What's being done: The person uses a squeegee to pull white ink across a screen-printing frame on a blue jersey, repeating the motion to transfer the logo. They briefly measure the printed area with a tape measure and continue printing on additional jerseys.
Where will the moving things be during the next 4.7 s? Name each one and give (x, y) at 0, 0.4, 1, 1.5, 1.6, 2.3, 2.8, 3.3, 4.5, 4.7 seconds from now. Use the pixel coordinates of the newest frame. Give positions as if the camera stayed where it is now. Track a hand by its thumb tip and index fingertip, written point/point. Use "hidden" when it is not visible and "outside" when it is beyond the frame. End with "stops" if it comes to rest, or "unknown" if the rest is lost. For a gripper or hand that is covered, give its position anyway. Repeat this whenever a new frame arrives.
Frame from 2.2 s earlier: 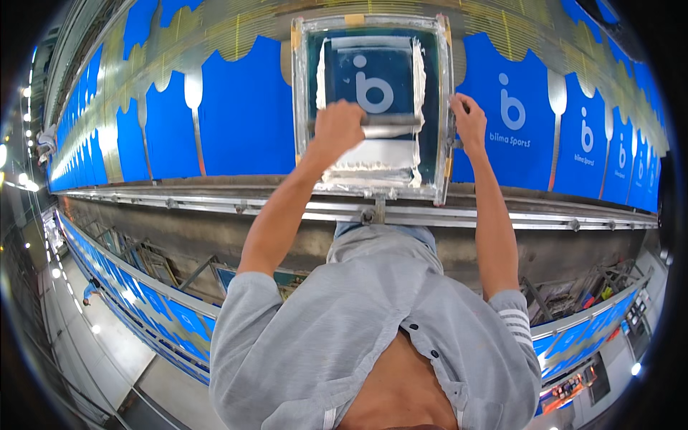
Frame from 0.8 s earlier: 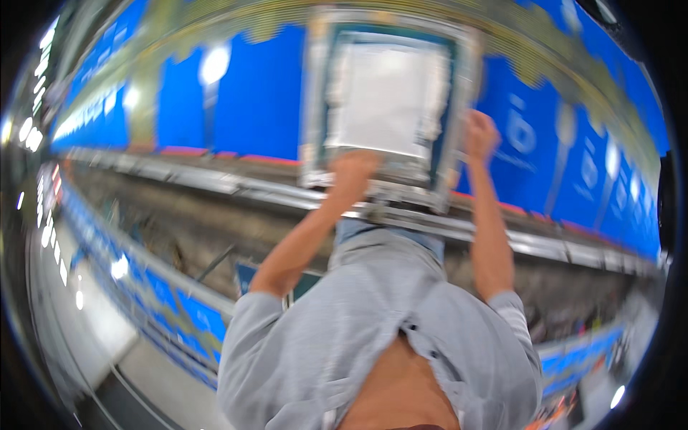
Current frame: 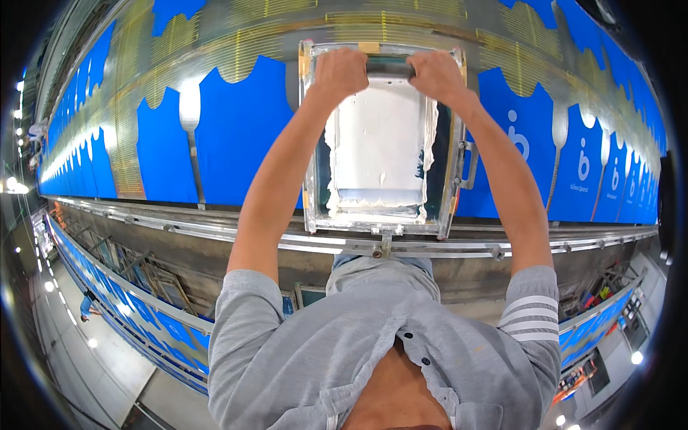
aluminium screen-printing frame: (382, 140) (382, 140) (380, 137) (381, 139) (383, 139) (287, 133) (263, 137) (260, 138) (260, 138) (277, 133)
metal squeegee: (387, 69) (385, 139) (379, 203) (377, 67) (380, 88) (286, 202) (257, 194) (259, 142) (253, 183) (258, 187)
left hand: (355, 73)/(362, 68) (355, 140)/(365, 132) (368, 211)/(377, 196) (364, 72)/(372, 62) (368, 94)/(379, 81) (273, 209)/(279, 195) (245, 199)/(253, 190) (244, 149)/(251, 144) (243, 187)/(247, 177) (244, 191)/(255, 184)
right hand: (415, 75)/(416, 73) (412, 142)/(410, 143) (461, 135)/(484, 125) (463, 138)/(466, 137) (465, 136)/(468, 137) (374, 123)/(374, 123) (330, 122)/(338, 122) (275, 151)/(276, 140) (275, 150)/(293, 124) (329, 126)/(352, 119)

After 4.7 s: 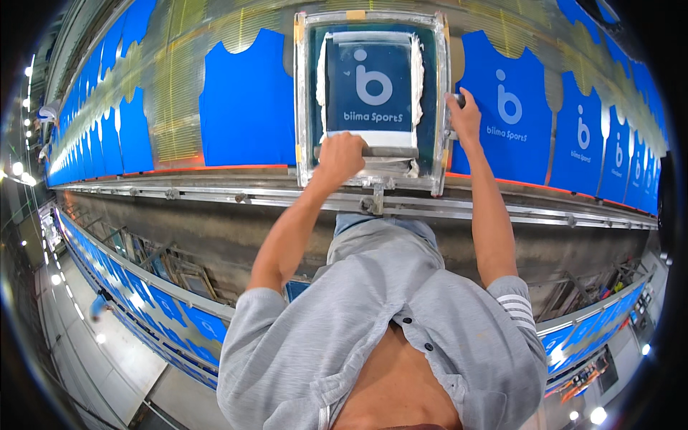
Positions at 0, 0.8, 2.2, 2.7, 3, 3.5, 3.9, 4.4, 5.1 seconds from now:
aluminium screen-printing frame: (372, 101) (371, 98) (248, 106) (248, 106) (248, 106) (261, 109) (265, 111) (257, 104) (241, 108)
metal squeegee: (368, 152) (369, 161) (260, 101) (251, 79) (251, 146) (255, 165) (248, 60) (252, 157) (240, 168)
left hand: (352, 155)/(363, 148) (351, 167)/(361, 149) (240, 109)/(247, 106) (230, 85)/(239, 79) (232, 149)/(239, 140) (246, 167)/(254, 155) (235, 67)/(243, 60) (240, 166)/(244, 151) (232, 178)/(236, 164)
right hand: (447, 95)/(459, 93) (459, 84)/(461, 89) (276, 101)/(279, 98) (272, 77)/(270, 75) (271, 144)/(269, 144) (318, 96)/(345, 88) (324, 97)/(343, 94) (317, 86)/(335, 84) (316, 71)/(326, 66)

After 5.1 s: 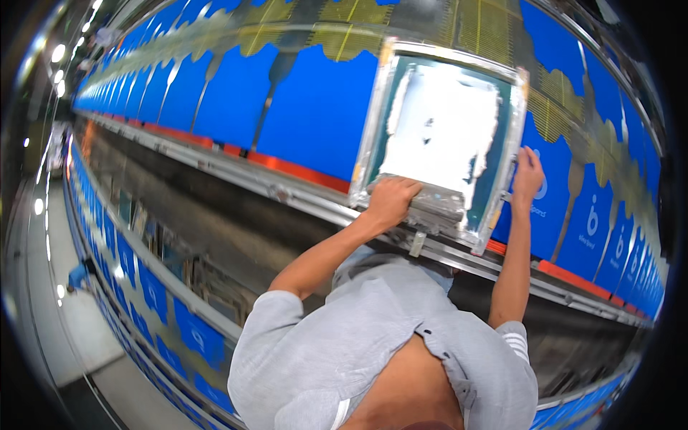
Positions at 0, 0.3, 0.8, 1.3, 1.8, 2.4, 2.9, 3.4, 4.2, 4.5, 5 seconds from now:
aluminium screen-printing frame: (441, 140) (426, 133) (417, 130) (416, 129) (416, 129) (416, 129) (414, 134) (418, 134) (337, 119) (327, 112) (329, 113)
metal squeegee: (419, 199) (405, 188) (396, 184) (415, 146) (431, 93) (407, 171) (415, 132) (417, 129) (314, 166) (304, 157) (307, 153)
left hand: (402, 205)/(417, 192) (394, 185)/(405, 178) (384, 179)/(393, 174) (394, 144)/(404, 141) (405, 89)/(414, 86) (383, 165)/(394, 158) (398, 128)/(410, 124) (402, 130)/(419, 122) (293, 165)/(307, 155) (283, 154)/(296, 146) (288, 145)/(300, 140)
right hand: (523, 150)/(524, 149) (504, 150)/(502, 151) (494, 144)/(492, 145) (428, 155)/(436, 139) (452, 103)/(452, 98) (421, 184)/(429, 170) (486, 155)/(494, 157) (491, 149)/(498, 152) (391, 131)/(392, 130) (381, 123)/(382, 122) (380, 117)/(387, 115)

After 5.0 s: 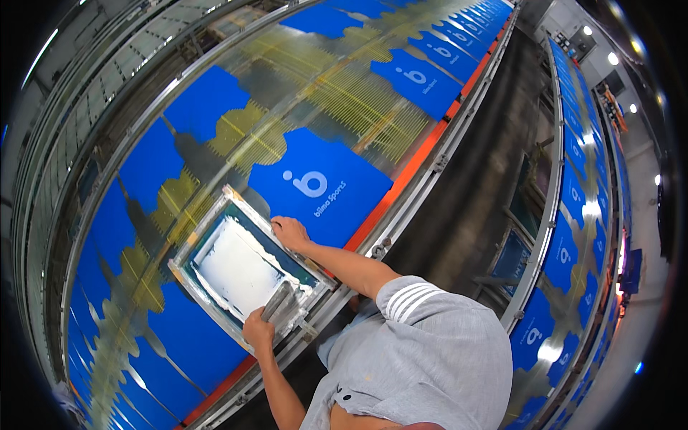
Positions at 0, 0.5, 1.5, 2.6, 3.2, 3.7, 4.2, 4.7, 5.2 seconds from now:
metal squeegee: (277, 309) (269, 308) (268, 304) (274, 306) (275, 320) (291, 324) (338, 315) hidden hidden
left hand: (262, 322)/(261, 309) (249, 314)/(249, 305) (242, 310)/(241, 304) (254, 315)/(255, 303) (270, 325)/(267, 311) (302, 342)/(283, 320) (417, 223)/(415, 221) (479, 184)/(475, 182) (527, 109)/(525, 107)
right hand: (272, 226)/(273, 220) (333, 269)/(335, 258) (330, 272)/(329, 264) (342, 278)/(339, 271) (346, 274)/(343, 268) (351, 275)/(350, 269) (420, 230)/(416, 229) (491, 187)/(488, 189) (510, 166)/(508, 168)

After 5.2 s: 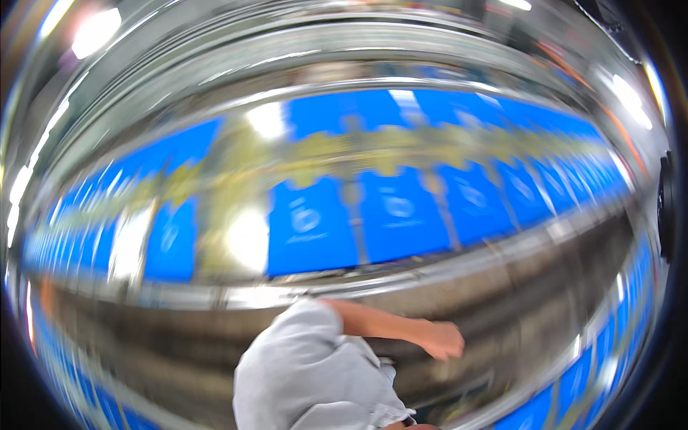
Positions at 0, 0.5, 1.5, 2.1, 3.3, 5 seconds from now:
left hand: (441, 360)/(446, 353) (402, 330)/(397, 331) (587, 250)/(585, 250) (582, 239)/(581, 238) (613, 217)/(612, 217) (634, 205)/(633, 206)
right hand: (406, 389)/(404, 389) (542, 295)/(540, 294) (595, 300)/(593, 300) (619, 258)/(617, 259) (632, 233)/(631, 234) (642, 213)/(641, 215)

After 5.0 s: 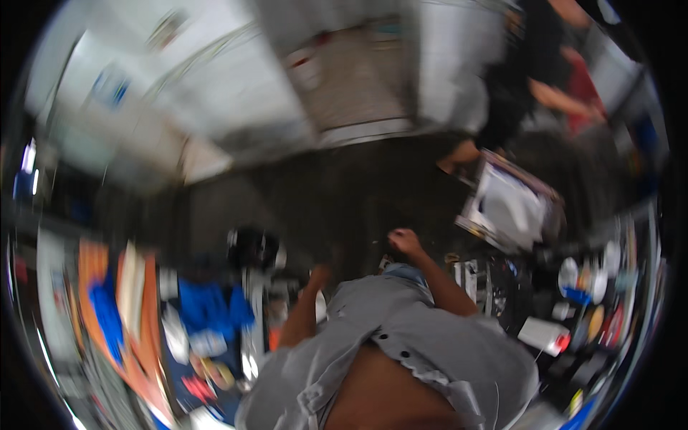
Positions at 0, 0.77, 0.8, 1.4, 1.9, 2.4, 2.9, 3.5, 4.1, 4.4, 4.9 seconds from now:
left hand: (333, 274)/(334, 276) (408, 99)/(409, 101) (418, 94)/(419, 96) (463, 102)/(463, 102) (538, 115)/(535, 116) (582, 140)/(578, 141) (641, 186)/(638, 185) unknown
right hand: (389, 234)/(391, 239) (462, 123)/(459, 125) (468, 123)/(464, 125) (528, 132)/(525, 134) (541, 173)/(537, 175) (558, 199)/(555, 200) (620, 227)/(618, 226) (638, 309)/(638, 308) unknown

